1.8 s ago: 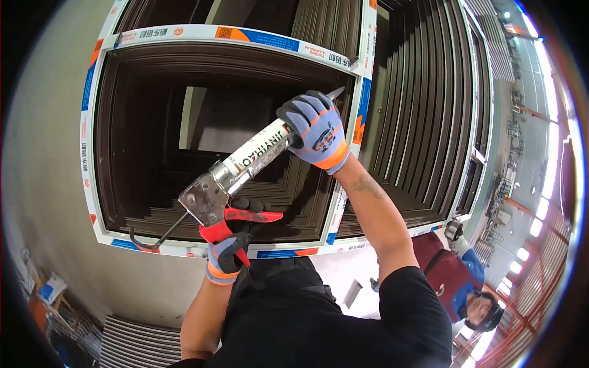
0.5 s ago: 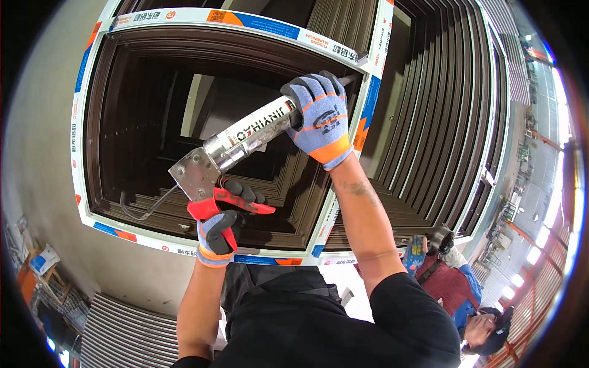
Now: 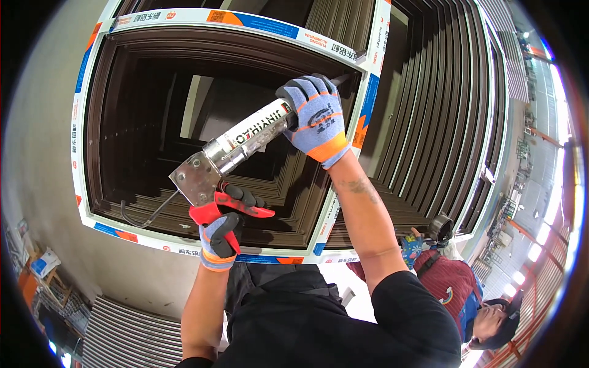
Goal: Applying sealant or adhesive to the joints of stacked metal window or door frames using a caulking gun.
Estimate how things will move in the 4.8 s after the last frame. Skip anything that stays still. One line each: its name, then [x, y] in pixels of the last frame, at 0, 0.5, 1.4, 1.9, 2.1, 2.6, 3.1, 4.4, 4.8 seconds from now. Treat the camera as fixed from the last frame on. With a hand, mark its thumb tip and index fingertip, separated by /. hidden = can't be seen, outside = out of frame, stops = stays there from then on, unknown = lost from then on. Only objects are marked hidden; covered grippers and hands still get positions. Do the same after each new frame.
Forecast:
caulking gun with red handle and white cartridge: [229, 151] [226, 157] [224, 170] [243, 154] [247, 149] [252, 152] [258, 144] [248, 156] [239, 151]
left hand: [234, 221]/[233, 191] [238, 229]/[236, 204] [235, 240]/[234, 206] [240, 217]/[252, 187] [242, 213]/[252, 180] [247, 213]/[256, 187] [245, 203]/[258, 182] [260, 218]/[259, 206] [251, 218]/[251, 194]
right hand: [281, 124]/[280, 93] [284, 124]/[276, 94] [280, 137]/[265, 108] [292, 127]/[279, 103] [298, 125]/[284, 98] [298, 123]/[283, 101] [304, 120]/[295, 96] [292, 123]/[282, 97] [286, 124]/[279, 95]

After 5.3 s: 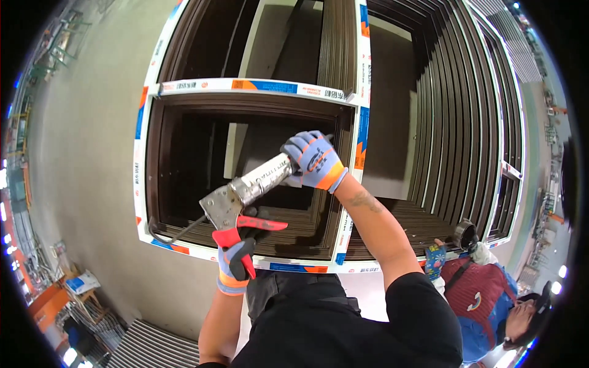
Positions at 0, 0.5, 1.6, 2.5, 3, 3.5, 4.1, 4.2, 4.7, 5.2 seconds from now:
caulking gun with red handle and white cartridge: [250, 187] [245, 214] [351, 301] [196, 280] [93, 262] [60, 174] [70, 86] [77, 78] [134, 9] outside
left hand: [247, 246]/[247, 213] [256, 282]/[248, 254] [325, 295]/[342, 283] [215, 330]/[195, 320] [134, 294]/[102, 271] [70, 207]/[68, 192] [54, 117]/[64, 91] [58, 105]/[72, 80] [100, 15]/[127, 11] outside
right hand: [289, 175]/[285, 149] [264, 218]/[273, 185] [356, 339]/[360, 314] [237, 327]/[232, 315] [114, 290]/[112, 278] [67, 224]/[59, 191] [82, 96]/[85, 71] [92, 90]/[96, 64] [149, 37]/[159, 24] [184, 20]/[197, 15]

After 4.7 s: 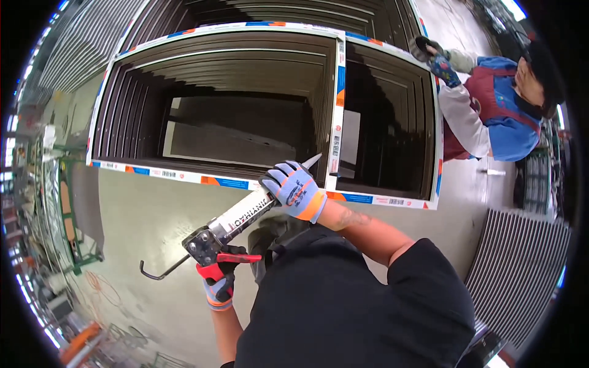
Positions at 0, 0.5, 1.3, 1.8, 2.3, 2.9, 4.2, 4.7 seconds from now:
caulking gun with red handle and white cartridge: [228, 224] [204, 159] [241, 145] [248, 141] [245, 144] [241, 148] [252, 153] [254, 153]
left hand: [225, 275]/[220, 241] [175, 195]/[193, 176] [206, 157]/[222, 154] [213, 149]/[227, 148] [211, 154]/[224, 152] [207, 162]/[219, 154] [220, 149]/[233, 153] [222, 150]/[234, 154]
right hand: [275, 195]/[264, 181] [247, 169]/[250, 150] [271, 171]/[282, 154] [275, 172]/[289, 153] [275, 174]/[287, 153] [274, 172]/[286, 150] [277, 181]/[288, 164] [278, 177]/[288, 161]

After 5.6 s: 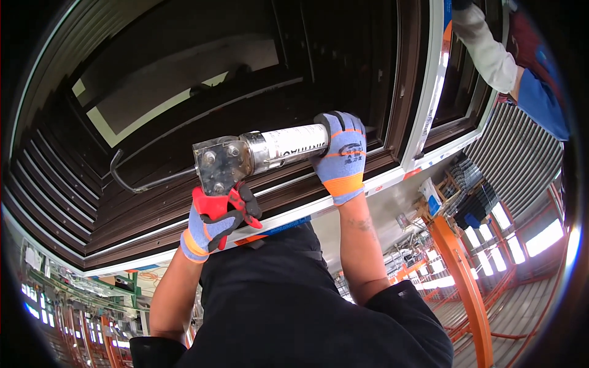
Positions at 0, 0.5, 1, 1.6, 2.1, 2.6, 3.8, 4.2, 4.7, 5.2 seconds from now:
caulking gun with red handle and white cartridge: [264, 152] [261, 151] [266, 129] [270, 143] [330, 81] [323, 22] outside outside outside [355, 7]
left hand: [240, 217]/[245, 197] [232, 236]/[243, 195] [306, 235]/[282, 180] [242, 126]/[245, 94] unknown
right hand: [317, 143]/[320, 120] [310, 148]/[318, 115] [276, 236]/[270, 164] [287, 225]/[292, 184] [310, 181]/[338, 154] [293, 117]/[326, 77] [302, 75]/[335, 34] [298, 78]/[324, 39] [305, 86]/[332, 45] [316, 98]/[353, 60]

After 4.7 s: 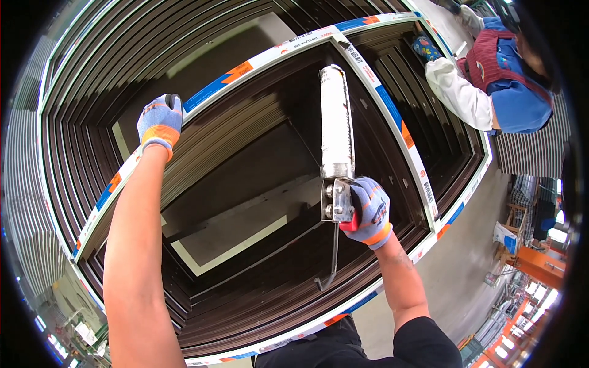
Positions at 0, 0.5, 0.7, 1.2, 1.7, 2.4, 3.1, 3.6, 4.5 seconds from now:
caulking gun with red handle and white cartridge: [338, 159] [349, 161] [351, 161] [342, 179] [334, 156] [330, 150] [332, 152] [333, 153] [341, 156]
left hand: [176, 97]/[169, 102] [176, 96]/[169, 101] [175, 96]/[168, 100] [172, 89]/[160, 93] [172, 99]/[169, 99] [173, 90]/[170, 99] [169, 90]/[162, 95] [172, 91]/[165, 95] [169, 96]/[161, 98]
right hand: [344, 212]/[347, 188] [351, 217]/[358, 192] [349, 212]/[355, 189] [345, 230]/[350, 204] [344, 200]/[342, 180] [341, 194]/[339, 178] unknown

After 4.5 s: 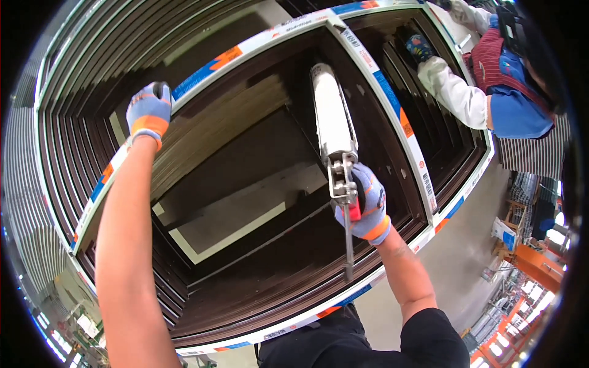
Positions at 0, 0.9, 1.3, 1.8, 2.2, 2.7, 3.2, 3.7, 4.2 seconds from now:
caulking gun with red handle and white cartridge: [337, 144] [430, 317] [454, 312] [480, 290] [467, 280] [486, 234] [530, 147] [509, 89] outside
left hand: [162, 85]/[156, 87] [242, 224]/[240, 218] [318, 287]/[320, 279] [348, 261]/[339, 261] [436, 204]/[428, 200] [491, 163]/[485, 159] [485, 108]/[478, 107] [466, 50]/[460, 52] [438, 69]/[438, 74]
right hand: [340, 198]/[348, 167] [419, 350]/[422, 331] [444, 340]/[446, 324] [471, 311]/[472, 300] [469, 284]/[467, 284] [488, 236]/[486, 235] [530, 154]/[526, 151] [511, 93]/[507, 91] [480, 6]/[474, 3]

